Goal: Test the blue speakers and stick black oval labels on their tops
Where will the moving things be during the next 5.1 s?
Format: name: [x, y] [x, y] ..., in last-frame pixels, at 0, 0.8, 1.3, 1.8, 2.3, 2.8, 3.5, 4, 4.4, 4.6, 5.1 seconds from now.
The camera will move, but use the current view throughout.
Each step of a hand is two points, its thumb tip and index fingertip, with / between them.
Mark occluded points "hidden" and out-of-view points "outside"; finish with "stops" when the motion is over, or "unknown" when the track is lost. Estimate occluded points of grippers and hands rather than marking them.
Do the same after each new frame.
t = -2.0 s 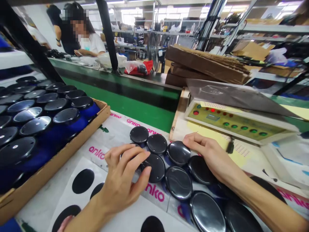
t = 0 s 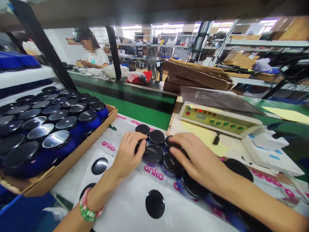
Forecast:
black oval label: [155, 204] [167, 202] [172, 207] [159, 149] [155, 153] [155, 155] [153, 154] stops
black oval label: [112, 174] [112, 174] [112, 174] [112, 174] [112, 174] [112, 174] [112, 174] [112, 174] [112, 174] [112, 174] [104, 186]
left hand: [144, 142]/[148, 140] [139, 196]/[135, 190] [156, 172]/[148, 146] [156, 167]/[149, 144] [156, 166]/[149, 144] [155, 165]/[149, 145] [156, 164]/[150, 145] [113, 179]/[111, 165] [116, 185]/[111, 173] [117, 185]/[111, 172] [115, 189]/[104, 158]
right hand: [172, 154]/[167, 151] [173, 204]/[168, 215] [178, 201]/[168, 202] [158, 143]/[164, 149] [158, 143]/[161, 149] [159, 144]/[161, 151] [159, 146]/[160, 151] [137, 189]/[130, 189] [135, 197]/[122, 187] [124, 188]/[116, 175] [115, 176]/[114, 181]

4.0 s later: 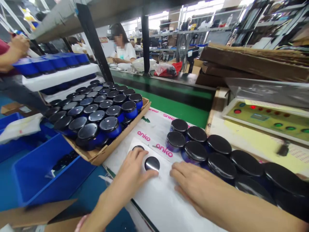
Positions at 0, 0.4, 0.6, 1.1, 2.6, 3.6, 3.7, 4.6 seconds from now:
black oval label: [152, 164] [152, 164] [152, 164] [149, 172] [176, 139] stops
black oval label: [138, 149] [138, 149] [138, 149] [138, 149] [138, 149] [137, 152] [142, 150] [199, 131]
left hand: [153, 167]/[150, 154] [154, 174]/[150, 161] [155, 174]/[150, 161] [153, 176]/[143, 146] [179, 153]/[176, 139] [141, 168]/[125, 135] [140, 168]/[125, 134] [184, 154]/[174, 125]
right hand: [181, 183]/[173, 181] [176, 189]/[163, 177] [165, 178]/[156, 164] [160, 165]/[160, 170] [181, 130]/[183, 135] [130, 148]/[136, 147] unknown

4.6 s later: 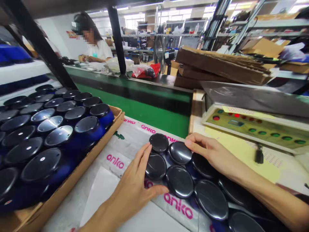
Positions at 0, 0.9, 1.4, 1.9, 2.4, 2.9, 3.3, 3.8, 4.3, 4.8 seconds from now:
black oval label: outside outside outside outside [158, 141] [159, 142] [158, 143] [157, 144] [157, 144] [160, 144]
left hand: [165, 187]/[150, 147] [164, 186]/[151, 148] [99, 183]/[109, 170] [90, 198]/[95, 201] [146, 148]/[154, 134] [153, 153]/[160, 131] [153, 153]/[161, 132] [153, 152]/[162, 135] [154, 151]/[162, 137] [167, 157]/[162, 132]
right hand: [183, 140]/[187, 149] [183, 144]/[189, 151] [161, 171]/[155, 161] outside [159, 131]/[170, 137] [161, 133]/[167, 140] [160, 135]/[168, 141] [160, 136]/[169, 142] [161, 136]/[168, 141] [168, 123]/[174, 134]

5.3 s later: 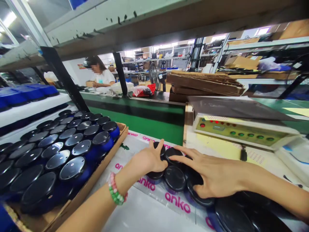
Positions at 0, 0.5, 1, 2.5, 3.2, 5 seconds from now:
blue speaker with black top: [159, 150] [137, 115] [132, 113] hidden hidden hidden
blue speaker with black top: [155, 174] [133, 123] [127, 121] hidden hidden hidden
blue speaker with black top: [173, 155] [165, 146] [140, 114] hidden hidden hidden
blue speaker with black top: [174, 180] [164, 167] [135, 122] hidden hidden hidden
left hand: [168, 163]/[162, 141] [141, 117]/[140, 113] [136, 98]/[134, 94] [147, 129]/[150, 120] outside/[289, 219] unknown
right hand: [198, 194]/[170, 158] [170, 187]/[157, 156] [136, 125]/[135, 115] [162, 135]/[157, 122] outside/[289, 191] outside

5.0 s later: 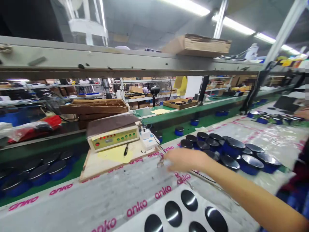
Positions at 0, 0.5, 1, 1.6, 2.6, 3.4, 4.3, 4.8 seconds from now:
blue speaker with black top: hidden hidden hidden [162, 122] hidden [132, 178] [132, 180] [128, 179]
blue speaker with black top: hidden hidden hidden hidden hidden [170, 132] [150, 165] [150, 165]
blue speaker with black top: hidden hidden hidden hidden hidden hidden [168, 140] [166, 163]
right hand: [167, 171]/[165, 163] [154, 130]/[153, 127] [153, 132]/[155, 130] [158, 130]/[156, 122] [156, 128]/[157, 125] [167, 131]/[168, 128] [164, 143]/[164, 138] unknown

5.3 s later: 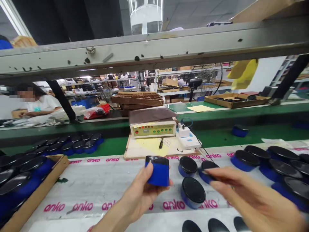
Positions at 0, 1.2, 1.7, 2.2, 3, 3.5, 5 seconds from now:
blue speaker with black top: [157, 171] [166, 182] [168, 185] [167, 181] [144, 166] stops
blue speaker with black top: [193, 192] hidden hidden hidden [188, 185] [175, 176] [178, 179]
black test cable: [209, 174] [184, 185] hidden hidden [209, 171] [195, 179] [195, 184]
left hand: [151, 160]/[161, 161] [179, 193]/[164, 162] [174, 201]/[179, 203] [172, 198]/[180, 186] [197, 194]/[188, 165] [170, 164]/[176, 163] [183, 186]/[197, 187]
right hand: [206, 184]/[201, 175] [188, 188]/[180, 183] unknown

